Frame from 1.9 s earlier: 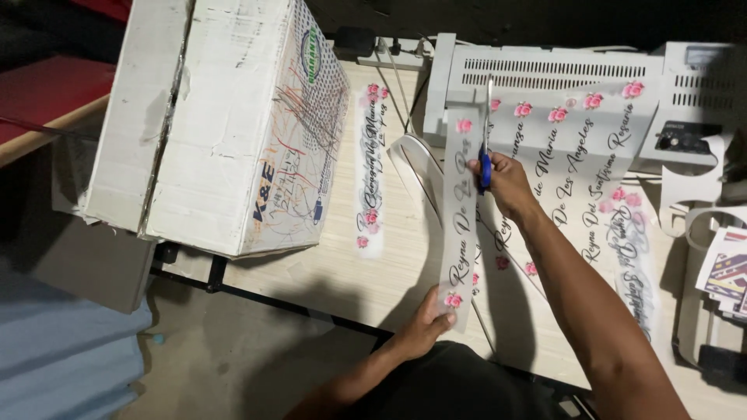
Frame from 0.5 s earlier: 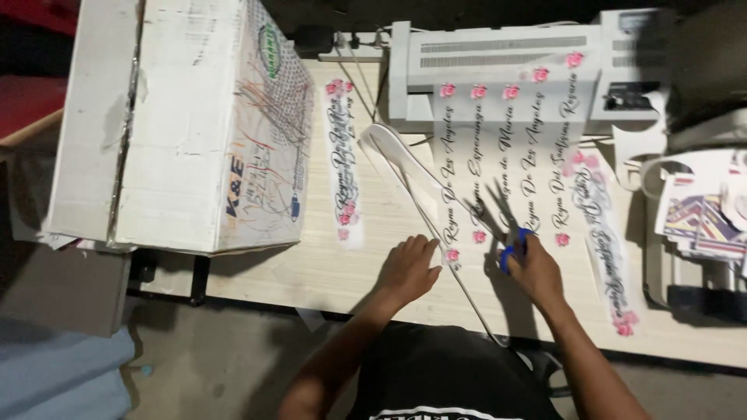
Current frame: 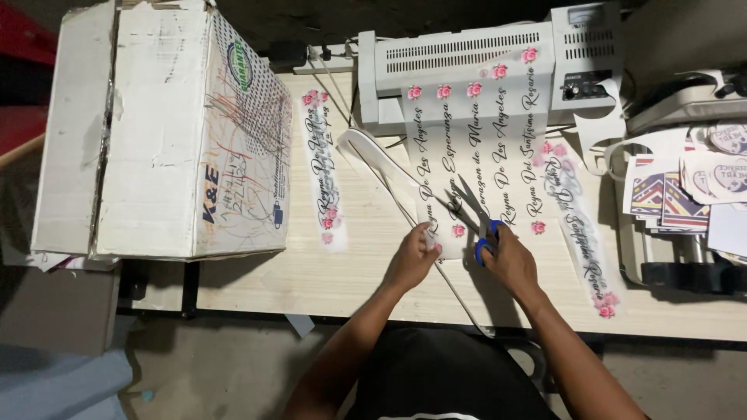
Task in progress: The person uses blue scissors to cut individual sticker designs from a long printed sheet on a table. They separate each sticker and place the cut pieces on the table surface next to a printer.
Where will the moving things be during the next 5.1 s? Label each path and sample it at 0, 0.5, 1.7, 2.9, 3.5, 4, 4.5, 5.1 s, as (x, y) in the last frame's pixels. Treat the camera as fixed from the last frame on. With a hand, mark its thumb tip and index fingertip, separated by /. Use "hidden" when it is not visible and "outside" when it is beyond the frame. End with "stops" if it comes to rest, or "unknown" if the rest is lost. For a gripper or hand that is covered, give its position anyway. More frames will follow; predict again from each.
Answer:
blue-handled scissors: (483, 222) (481, 312) (455, 296) (446, 246) (442, 212) (441, 200) (431, 158) (367, 174)
translucent printed sticker sheet: (476, 157) (475, 158) (472, 165) (473, 186) (469, 184) (472, 179) (480, 171) (480, 171)
Reyna De Los Angeles sticker strip: hidden hidden hidden hidden (417, 208) (420, 215) (414, 232) (328, 205)
left hand: (441, 247)/(428, 224) (438, 244)/(435, 223) (432, 246)/(427, 227) (438, 279)/(432, 250) (435, 292)/(430, 260) (435, 300)/(432, 269) (427, 314)/(427, 280) (323, 231)/(319, 192)
right hand: (479, 247)/(496, 233) (481, 315)/(481, 333) (450, 300)/(456, 313) (441, 245)/(434, 257) (437, 217)/(439, 231) (435, 206)/(436, 216) (423, 172)/(423, 177) (370, 178)/(363, 194)

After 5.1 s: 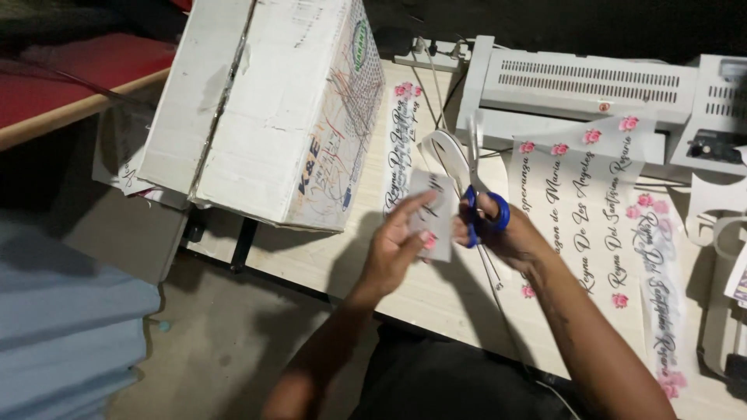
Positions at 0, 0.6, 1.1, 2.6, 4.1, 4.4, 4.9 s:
blue-handled scissors: (476, 189) (433, 53) (501, 195) (563, 275) (530, 332) (530, 333) (533, 318)
Reyna De Los Angeles sticker strip: (430, 210) (401, 148) (400, 162) stops
left hand: (429, 237)/(433, 197) (382, 241)/(388, 216) (389, 226)/(387, 200) (532, 275)/(523, 267) (514, 268)/(502, 239) (514, 268)/(501, 240) (519, 284)/(511, 255)
right hand: (482, 195)/(463, 207) (410, 69)/(421, 64) (490, 200)/(501, 195) (544, 286)/(570, 277) (521, 332)/(517, 345) (517, 334)/(521, 348) (523, 315)/(519, 327)

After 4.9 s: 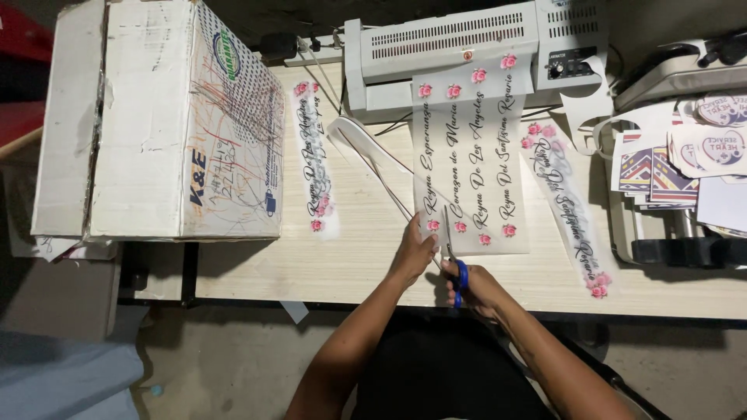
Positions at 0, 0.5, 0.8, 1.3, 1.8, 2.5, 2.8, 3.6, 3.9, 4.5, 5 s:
blue-handled scissors: (454, 262) (455, 242) (452, 231) (457, 201) (456, 192) (454, 156) (453, 146) (336, 103) (314, 88) (447, 193) (492, 229)
translucent printed sticker sheet: (469, 157) (471, 167) (466, 169) (479, 178) (475, 179) (492, 169) (493, 164) stops
Reyna Esperanza sticker strip: hidden hidden hidden (439, 189) (433, 192) (438, 197) (435, 197) (346, 173) (325, 159) stops
left hand: (437, 237)/(427, 213) (438, 249)/(430, 223) (436, 250)/(430, 225) (442, 267)/(434, 236) (437, 275)/(428, 245) (437, 289)/(428, 256) (432, 289)/(422, 255) (330, 259)/(325, 244) (314, 238)/(309, 227) (325, 237)/(308, 220) (430, 243)/(430, 233)
right hand: (444, 263)/(446, 275) (445, 243)/(450, 256) (440, 231)/(437, 244) (444, 202)/(449, 218) (445, 196)/(451, 208) (442, 157)/(450, 173) (436, 157)/(442, 161) (329, 126)/(334, 124) (306, 110)/(314, 111) (440, 216)/(451, 196) (497, 250)/(506, 224)

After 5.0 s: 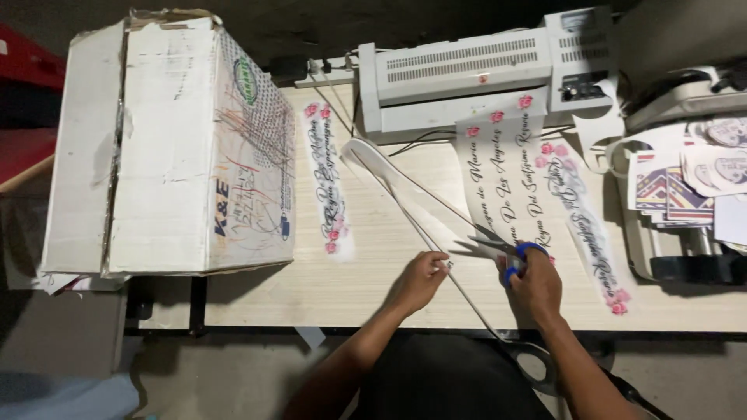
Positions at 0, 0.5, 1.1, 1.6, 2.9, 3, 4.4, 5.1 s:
blue-handled scissors: (507, 252) (499, 245) (536, 244) (560, 214) (533, 185) (513, 226) (473, 237) (471, 227)
translucent printed sticker sheet: (505, 189) (496, 191) (494, 198) (472, 225) (462, 109) (462, 115) stops
left hand: (447, 269)/(446, 257) (476, 244)/(477, 240) (474, 252)/(477, 211) (439, 219)/(428, 184) (444, 161)/(439, 151) (447, 162)/(438, 153) (452, 190)/(439, 168) (454, 203)/(442, 180)
right hand: (513, 273)/(521, 247) (503, 259)/(512, 238) (511, 257)/(530, 259) (535, 232)/(536, 225) (520, 190)/(523, 196) (506, 240)/(502, 247) (464, 242)/(466, 253) (460, 233)/(464, 243)

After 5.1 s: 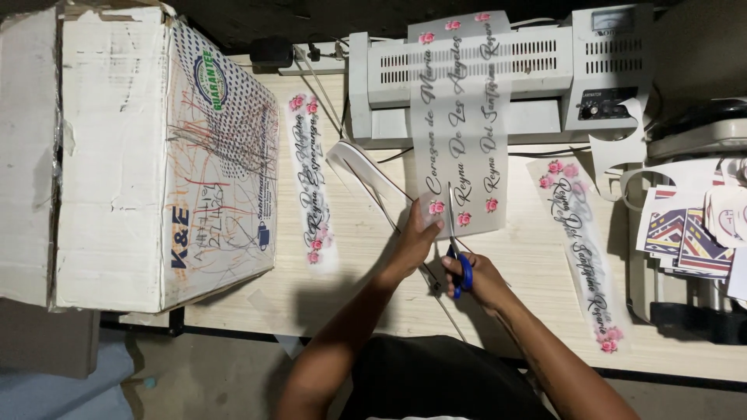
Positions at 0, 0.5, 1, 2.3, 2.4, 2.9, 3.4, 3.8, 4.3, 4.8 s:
blue-handled scissors: (458, 253) (456, 236) (455, 231) (471, 183) (472, 180) (474, 149) (476, 123) (463, 113) (330, 94) (497, 205)
translucent printed sticker sheet: (459, 126) (465, 129) (466, 131) (486, 150) (486, 149) (494, 144) (504, 144) (499, 149) stops
Corazon de Maria sticker strip: hidden hidden hidden (453, 174) (452, 174) (453, 180) (451, 179) (435, 186) (309, 165) (308, 172)
left hand: (442, 223)/(432, 194) (441, 238)/(434, 208) (442, 237)/(435, 209) (455, 278)/(451, 244) (454, 278)/(450, 244) (452, 286)/(446, 251) (450, 291)/(446, 256) (423, 292)/(415, 254) (316, 259)/(306, 241) (315, 247)/(301, 231)
right hand: (444, 260)/(448, 269) (442, 242)/(448, 254) (440, 235)/(441, 244) (456, 191)/(460, 203) (457, 186)/(461, 198) (460, 155)/(464, 169) (459, 135)/(467, 145) (445, 131)/(450, 130) (320, 120)/(330, 121) (489, 230)/(498, 210)

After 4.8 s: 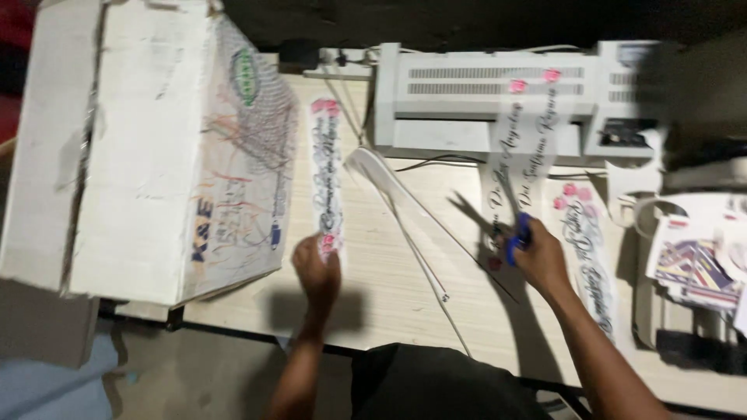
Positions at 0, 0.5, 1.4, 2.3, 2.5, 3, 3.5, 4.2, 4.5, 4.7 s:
blue-handled scissors: (516, 222) (534, 263) (540, 270) (520, 196) (518, 197) (532, 215) (494, 296) (473, 283) stops
translucent printed sticker sheet: (517, 166) (517, 166) (508, 165) (479, 103) (476, 121) (469, 138) stops
left hand: (332, 253)/(319, 235) (490, 261)/(490, 235) (476, 177)/(490, 193) (462, 125)/(461, 126) (468, 185)/(469, 187) (466, 200)/(462, 178) (470, 214)/(460, 188) (460, 217)/(446, 191) stops
right hand: (507, 246)/(516, 227) (540, 286)/(555, 261) (536, 278)/(546, 263) (511, 200)/(523, 186) (509, 208)/(522, 193) (506, 224)/(510, 222) (483, 308)/(480, 313) (459, 297)/(459, 302) stops

